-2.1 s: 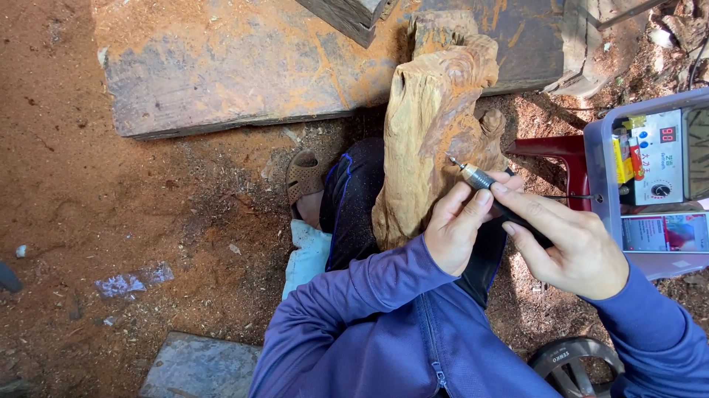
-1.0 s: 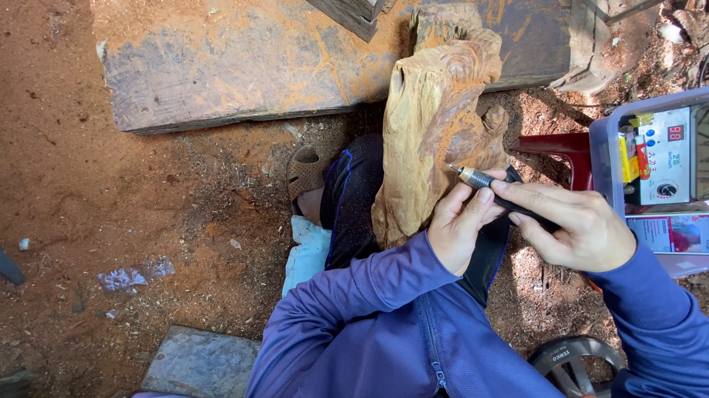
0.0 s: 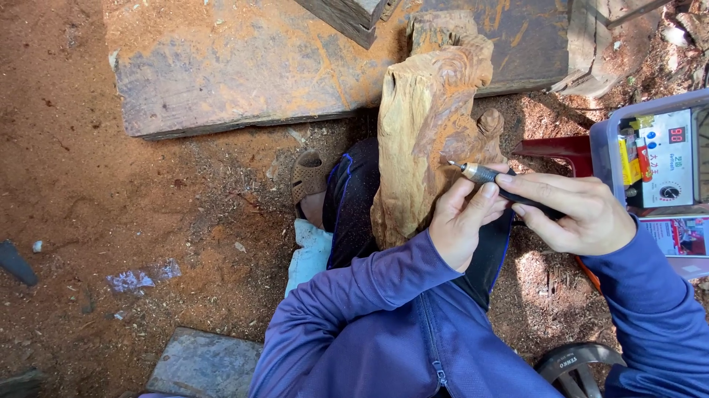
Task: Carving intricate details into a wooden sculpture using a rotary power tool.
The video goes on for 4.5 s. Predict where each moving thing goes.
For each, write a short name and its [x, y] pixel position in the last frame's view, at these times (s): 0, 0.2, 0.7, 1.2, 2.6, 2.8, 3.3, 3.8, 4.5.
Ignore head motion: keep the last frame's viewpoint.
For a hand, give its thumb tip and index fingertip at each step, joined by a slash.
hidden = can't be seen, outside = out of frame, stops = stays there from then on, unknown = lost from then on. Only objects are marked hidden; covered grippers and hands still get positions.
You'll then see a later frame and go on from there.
black rotary carving handpiece: [510, 189] [515, 187] [509, 185] [501, 213] [531, 207] [533, 205] [542, 206] [540, 206] [557, 212]
small metal carving bit: [454, 164] [459, 156] [459, 150] [493, 138] [567, 136] [569, 136] [580, 136] [581, 132] [595, 142]
left hand: [492, 190]/[502, 169] [495, 185]/[508, 167] [490, 178]/[508, 160] [492, 180]/[520, 182] [542, 171]/[555, 173] [544, 172]/[557, 173] [557, 175]/[562, 171] [555, 168]/[564, 169] [571, 179]/[575, 178]
right hand: [529, 212]/[508, 183] [533, 212]/[513, 176] [530, 211]/[507, 171] [516, 252]/[514, 218] [620, 196]/[615, 206] [622, 197]/[619, 204] [615, 199]/[619, 205] [610, 217]/[625, 207] [490, 273]/[500, 270]

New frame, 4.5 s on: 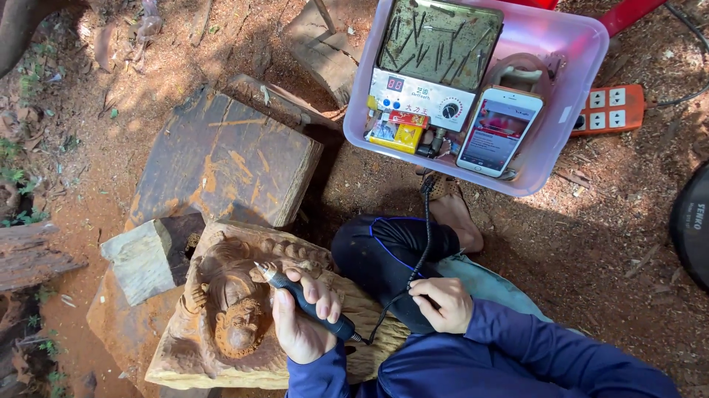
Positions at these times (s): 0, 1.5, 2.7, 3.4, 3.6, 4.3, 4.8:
black rotary carving handpiece: [310, 305] [318, 298] [329, 288] [334, 290] [334, 289] [334, 294] [352, 275]
small metal carving bit: [259, 266] [269, 260] [287, 254] [304, 262] [304, 261] [314, 272] [328, 272]
left hand: [281, 293]/[293, 274] [291, 287]/[302, 269] [303, 277]/[320, 261] [323, 286]/[335, 273] [324, 285]/[336, 272] [327, 290]/[340, 280] [343, 265]/[354, 253]
right hand: [417, 298]/[414, 292] [411, 287]/[408, 282] [415, 282]/[412, 277] [417, 275]/[414, 271] [417, 275]/[414, 270] [417, 283]/[415, 277] [422, 281]/[419, 276]

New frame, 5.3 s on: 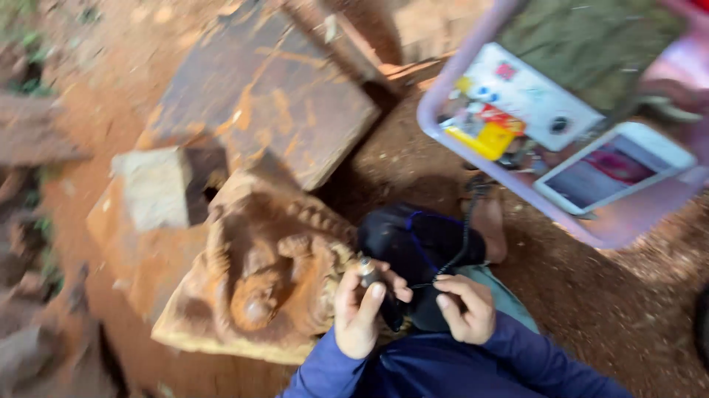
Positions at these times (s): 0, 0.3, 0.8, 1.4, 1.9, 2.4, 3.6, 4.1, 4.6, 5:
black rotary carving handpiece: [383, 296] [416, 305] [416, 346] [422, 326] [430, 344] [430, 316] [408, 334] [413, 331] [408, 324] [409, 323]
small metal carving bit: [373, 274] [386, 280] [409, 346] [414, 283] [449, 310] [450, 283] [443, 310] hidden hidden hidden
left hand: [380, 287]/[383, 267] [427, 306]/[404, 292] [463, 371]/[421, 368] [417, 317]/[439, 300] [433, 330]/[459, 326] [436, 308]/[453, 302] [416, 322]/[433, 308] [420, 313]/[437, 305] [414, 301]/[430, 296] [415, 301]/[431, 295]
right hand: [440, 298]/[438, 286] [418, 323]/[405, 301] [408, 352]/[425, 336] [432, 362]/[440, 337] [456, 320]/[441, 310] [459, 276]/[448, 275] [456, 307]/[445, 300] [563, 69]/[574, 56] outside [598, 18]/[620, 16]

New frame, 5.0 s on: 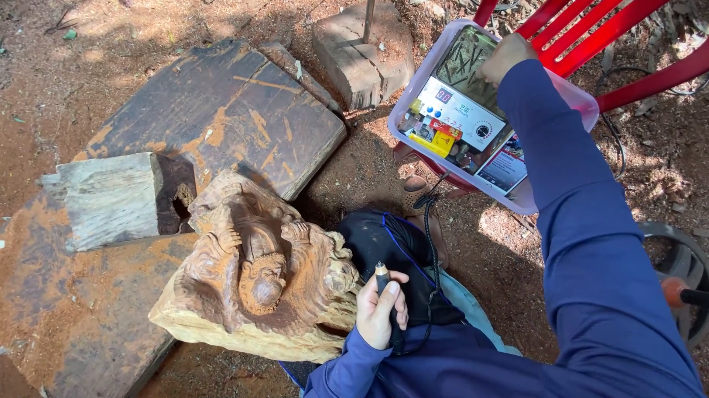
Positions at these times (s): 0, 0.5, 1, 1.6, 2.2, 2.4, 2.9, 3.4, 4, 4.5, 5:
black rotary carving handpiece: [390, 307] [390, 309] [403, 325] [406, 325] [406, 322] [407, 326] [429, 320] [427, 320] [429, 317] [428, 302] [425, 290]
small metal carving bit: hidden hidden [430, 299] [435, 301] [435, 301] [442, 303] [434, 286] [432, 285] [432, 284] [431, 268] [426, 254]
left hand: [393, 283]/[405, 278] [397, 288]/[406, 283] [422, 305]/[424, 302] [432, 310]/[429, 306] [432, 307]/[427, 303] [431, 308]/[428, 305] [425, 301]/[438, 300] [425, 302]/[438, 303] [429, 299]/[439, 301] [428, 282]/[435, 287] [423, 270]/[431, 275]
right hand: [480, 74]/[492, 73] [496, 64]/[493, 67] [435, 297]/[433, 294] [444, 301]/[439, 306] [445, 300]/[438, 301] [445, 299]/[440, 299] [442, 277]/[437, 280] [440, 278]/[436, 280] [440, 287]/[434, 283] [438, 269]/[437, 269] [432, 257]/[432, 257]

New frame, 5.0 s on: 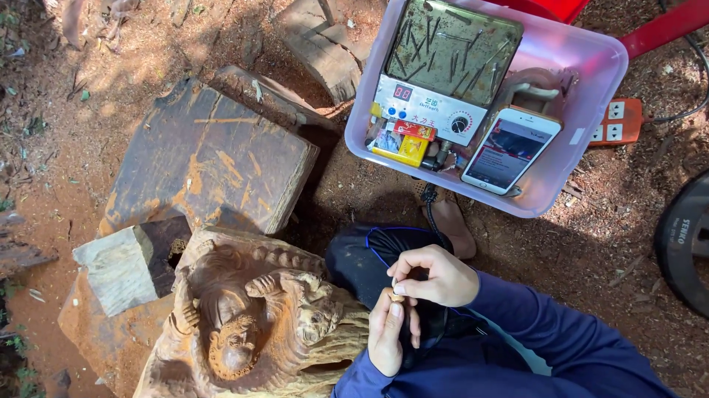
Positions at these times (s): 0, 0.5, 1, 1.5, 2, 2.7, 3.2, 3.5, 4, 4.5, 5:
black rotary carving handpiece: [403, 322] [394, 324] [400, 325] [409, 332] [411, 339] [414, 345] [422, 351] [418, 351] [417, 340] [390, 323] [359, 335]
small metal carving bit: [395, 287] [370, 276] [363, 279] [369, 293] [371, 301] [380, 298] [390, 305] [385, 306] [384, 304] [349, 290] [323, 291]
black speed control knob: [460, 124] [460, 124] [460, 124] [460, 124] [460, 124] [460, 124] [460, 124] [460, 124] [460, 124] [460, 124] [451, 103]
left hand: [397, 302]/[412, 301] [373, 297]/[396, 289] [376, 307]/[388, 289] [364, 303]/[375, 289] [365, 305]/[378, 300] [395, 334]/[405, 302] [381, 317]/[390, 306] [377, 317]/[384, 306] [404, 343]/[411, 324] [375, 318]/[384, 298] [339, 321]/[357, 303]
right hand: [402, 291]/[402, 289] [402, 285]/[390, 276] [420, 309]/[407, 306] [425, 359]/[412, 350] [426, 366]/[415, 359] [431, 371]/[414, 371] [441, 370]/[426, 372] [438, 370]/[423, 374] [423, 366]/[429, 375] [394, 352]/[397, 339] [470, 99]/[467, 71]

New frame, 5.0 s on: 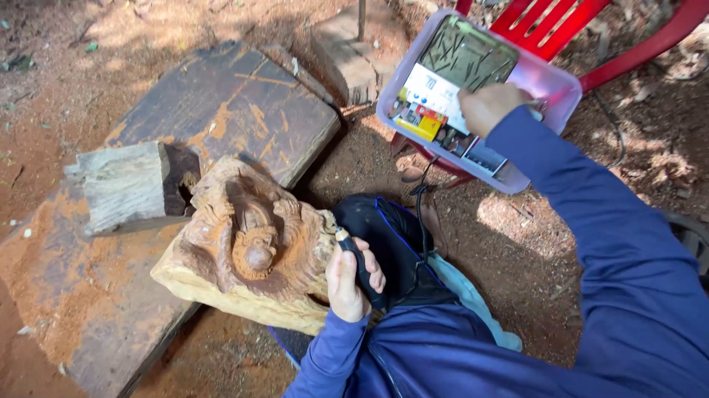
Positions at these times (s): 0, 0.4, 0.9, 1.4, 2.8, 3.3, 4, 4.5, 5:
black rotary carving handpiece: [361, 270] [359, 272] [359, 272] [361, 270] [361, 268] [364, 260] [359, 255] [312, 259] [305, 260]
small metal carving bit: [336, 226] [336, 227] [335, 226] [336, 226] [337, 221] [329, 220] [313, 247] [276, 279] [271, 281]
left hand: [346, 253]/[363, 243] [346, 253]/[362, 246] [347, 253]/[362, 246] [346, 252]/[361, 245] [347, 248]/[364, 243] [345, 243]/[361, 236] [339, 266]/[336, 239] [310, 268]/[323, 247] [309, 267]/[316, 247]
right hand: [471, 110]/[471, 91] [461, 109]/[467, 114] [463, 111]/[465, 108] [462, 113]/[467, 107] [468, 113]/[478, 101] [410, 288]/[411, 291] [389, 267]/[357, 240] [335, 263]/[290, 272] [326, 267]/[282, 277]

